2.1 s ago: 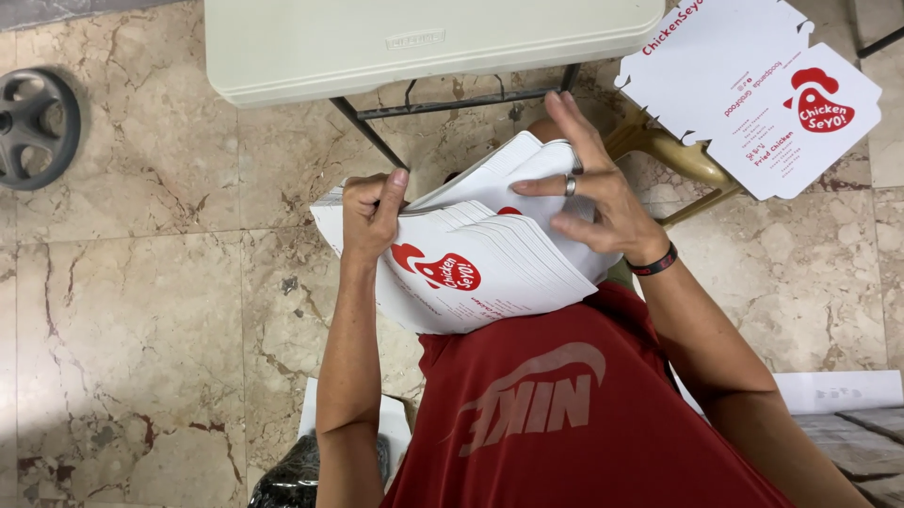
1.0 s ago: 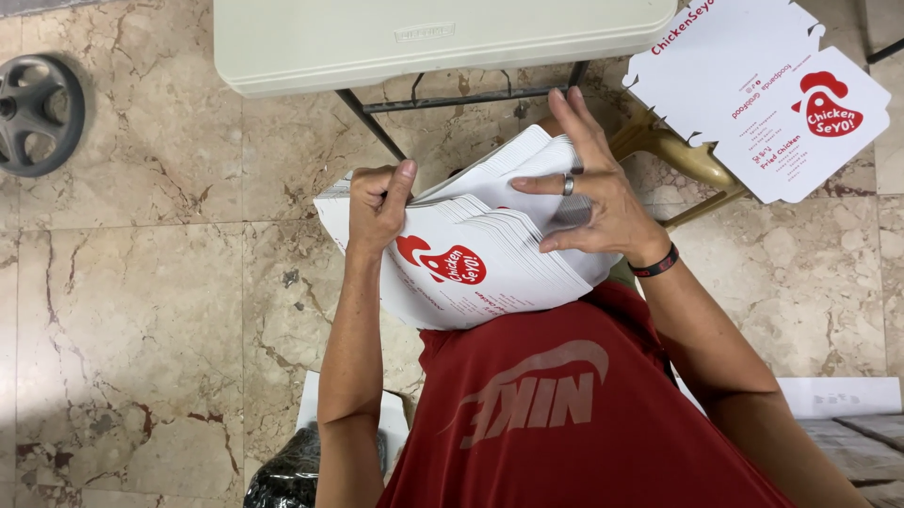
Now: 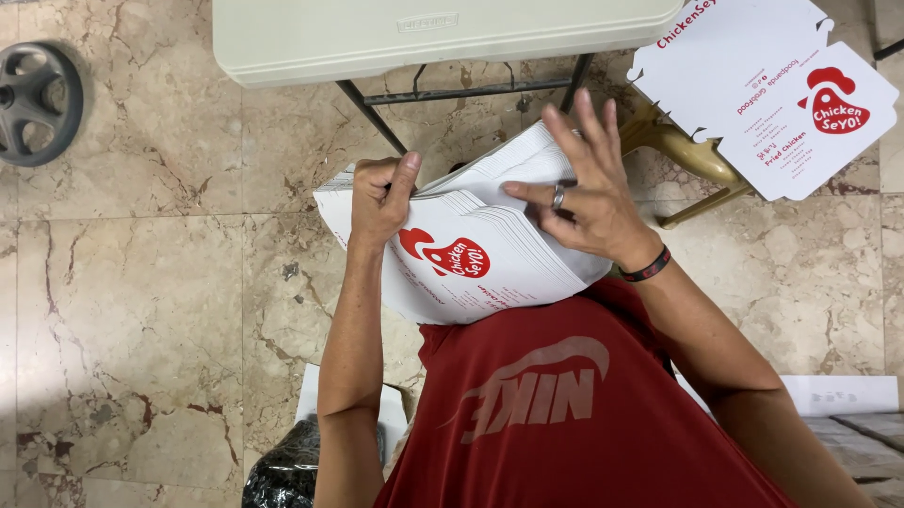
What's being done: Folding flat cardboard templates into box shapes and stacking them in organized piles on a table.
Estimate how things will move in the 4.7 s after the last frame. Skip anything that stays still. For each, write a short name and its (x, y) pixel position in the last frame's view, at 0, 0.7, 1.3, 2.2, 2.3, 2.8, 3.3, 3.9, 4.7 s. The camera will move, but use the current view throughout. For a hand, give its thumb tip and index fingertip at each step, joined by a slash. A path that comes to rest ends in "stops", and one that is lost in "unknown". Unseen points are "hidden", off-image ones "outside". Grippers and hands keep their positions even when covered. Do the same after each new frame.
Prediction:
stack of white chicken box templates: (466, 240) (466, 242) (463, 241) (467, 243) (468, 243) (459, 234) (503, 218) (499, 227) (499, 226)
left hand: (417, 159)/(393, 204) (416, 162)/(392, 204) (419, 160)/(391, 202) (420, 163)/(391, 203) (420, 163)/(391, 203) (432, 134)/(408, 182) (551, 100)/(529, 136) (554, 115)/(531, 141) (555, 115)/(526, 150)
right hand: (533, 196)/(507, 184) (525, 235)/(511, 186) (528, 210)/(502, 192) (519, 235)/(507, 194) (519, 235)/(508, 195) (522, 196)/(522, 173) (603, 163)/(624, 149) (673, 129)/(700, 117) (686, 119)/(705, 119)

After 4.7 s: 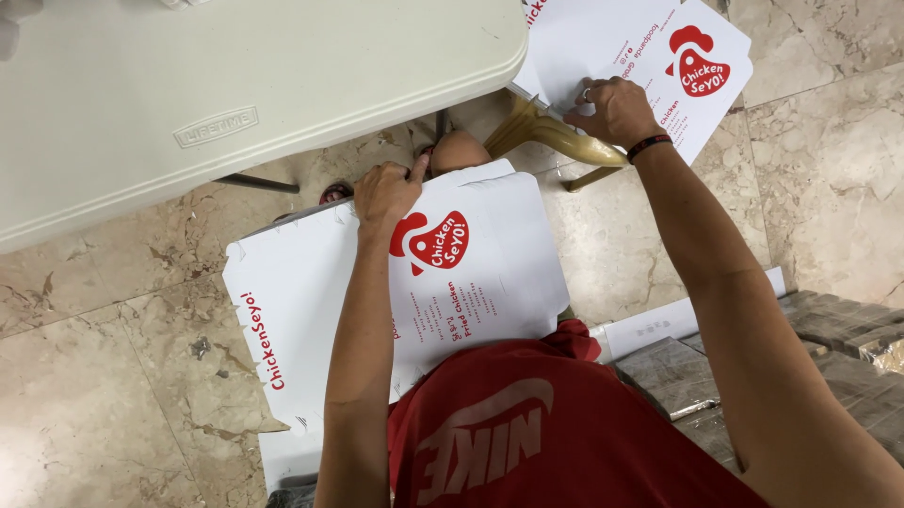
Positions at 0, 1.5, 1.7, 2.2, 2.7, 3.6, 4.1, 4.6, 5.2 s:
stack of white chicken box templates: (403, 289) (345, 381) (310, 466) (398, 300) (402, 304) outside outside outside outside
single white chicken box template: (629, 71) (822, 240) (489, 278) (371, 321) hidden hidden hidden hidden hidden
left hand: (424, 156)/(405, 201) (487, 349)/(495, 305) (143, 349)/(287, 248) (255, 345)/(255, 323) (265, 311)/(256, 296) outside outside outside outside
right hand: (563, 117)/(581, 111) (779, 417)/(745, 361) (629, 481)/(582, 424) (404, 432)/(413, 395) (486, 228)/(526, 193) outside outside outside outside

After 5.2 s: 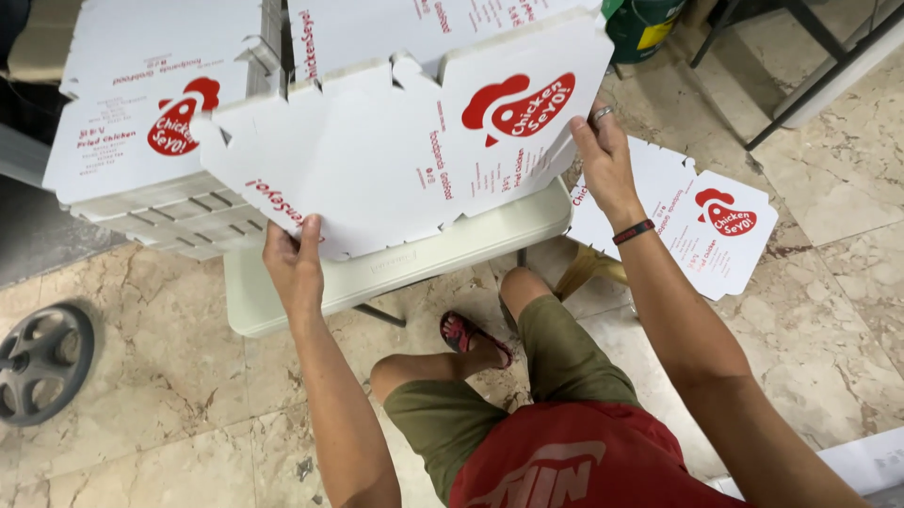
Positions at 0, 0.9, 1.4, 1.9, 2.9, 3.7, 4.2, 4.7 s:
stack of white chicken box templates: (410, 148) (432, 144) (418, 154) (404, 161) (421, 165) outside (445, 13) (436, 17)
left hand: (314, 226)/(292, 209) (337, 238)/(275, 218) (340, 250)/(274, 234) (338, 258)/(276, 241) (338, 268)/(274, 252) (302, 35)/(252, 18) (328, 71)/(278, 56) (349, 134)/(305, 72)
right hand: (573, 120)/(577, 85) (563, 133)/(572, 97) (555, 132)/(569, 91) (557, 123)/(574, 77) (583, 125)/(583, 86) outside outside (598, 26)/(624, 17)

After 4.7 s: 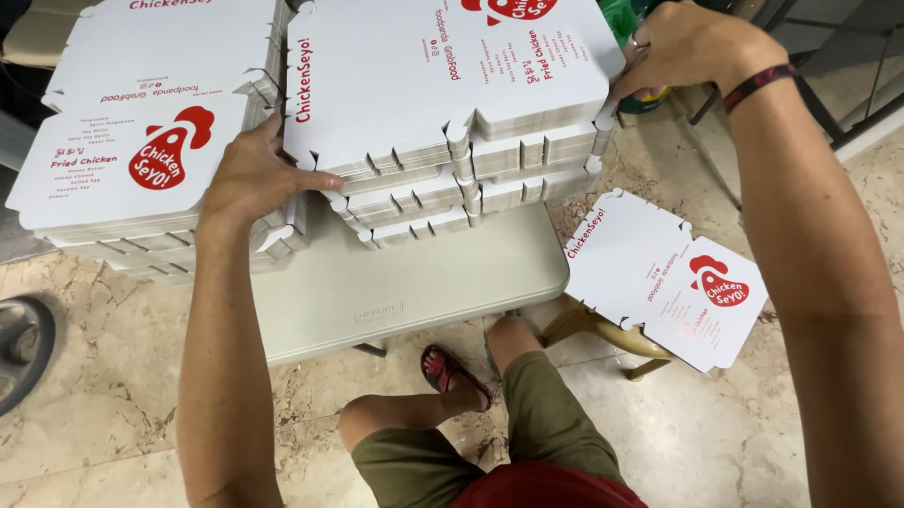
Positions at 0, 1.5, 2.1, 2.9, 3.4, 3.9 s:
stack of white chicken box templates: (445, 78) (427, 111) stops
left hand: (341, 188)/(302, 116) (383, 268)/(350, 225) (374, 280)/(376, 272) stops
right hand: (610, 103)/(637, 96) (734, 233)/(702, 248) (658, 489)/outside (715, 349)/(733, 356) (715, 347)/(723, 354) (714, 347)/(722, 353)

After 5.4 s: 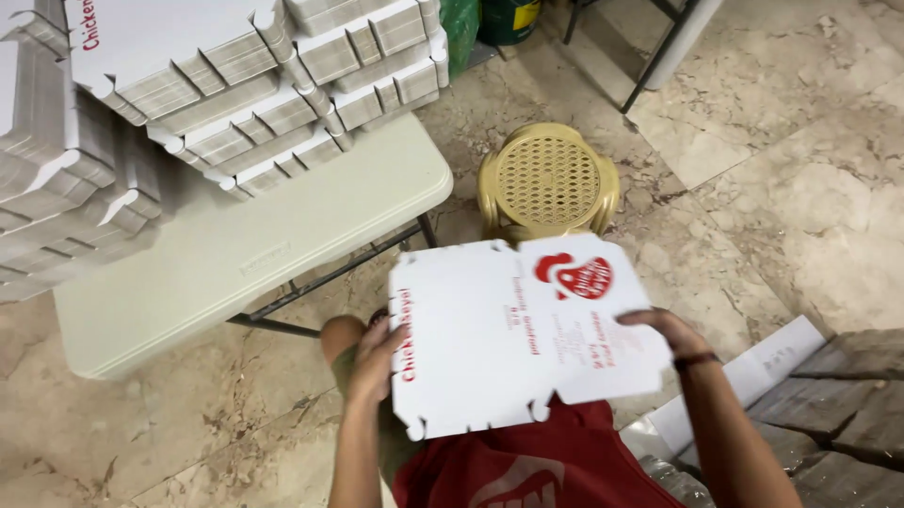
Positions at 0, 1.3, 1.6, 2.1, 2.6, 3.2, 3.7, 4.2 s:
stack of white chicken box templates: (520, 332) (391, 369) (393, 368) (397, 377) (352, 364) (369, 367) (433, 302) (403, 376)
left hand: (407, 329)/(405, 313) (324, 359)/(317, 334) (331, 369)/(333, 376) (327, 420)/(325, 405) (264, 435)/(260, 424) (209, 409)/(104, 388) (343, 345)/(332, 336) (307, 390)/(299, 396)
right hand: (620, 323)/(605, 322) (491, 312)/(484, 307) (488, 315)/(490, 309) (507, 334)/(504, 325) (561, 360)/(532, 303) (432, 317)/(484, 297) (532, 274)/(566, 273) (511, 309)/(518, 282)

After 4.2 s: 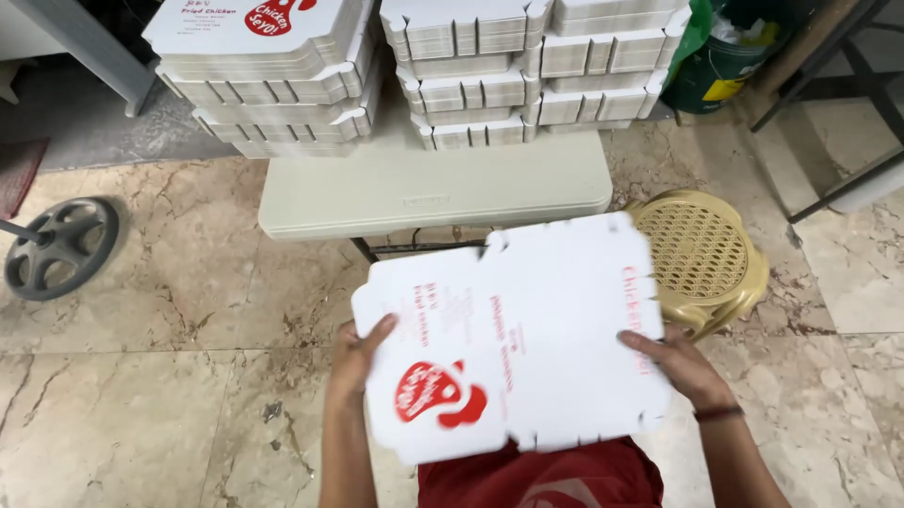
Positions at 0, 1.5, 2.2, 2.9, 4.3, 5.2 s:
stack of white chicken box templates: (508, 339) (476, 350) (487, 369) (470, 372) (479, 371) (468, 375)
left hand: (411, 318)/(398, 321) (366, 377)/(370, 353) (438, 316)/(439, 321) (394, 303)/(411, 345) stops
right hand: (617, 337)/(629, 319) (477, 271)/(508, 262) (441, 316)/(469, 302) (537, 351)/(519, 336) (525, 365)/(504, 327) (530, 363)/(494, 322)

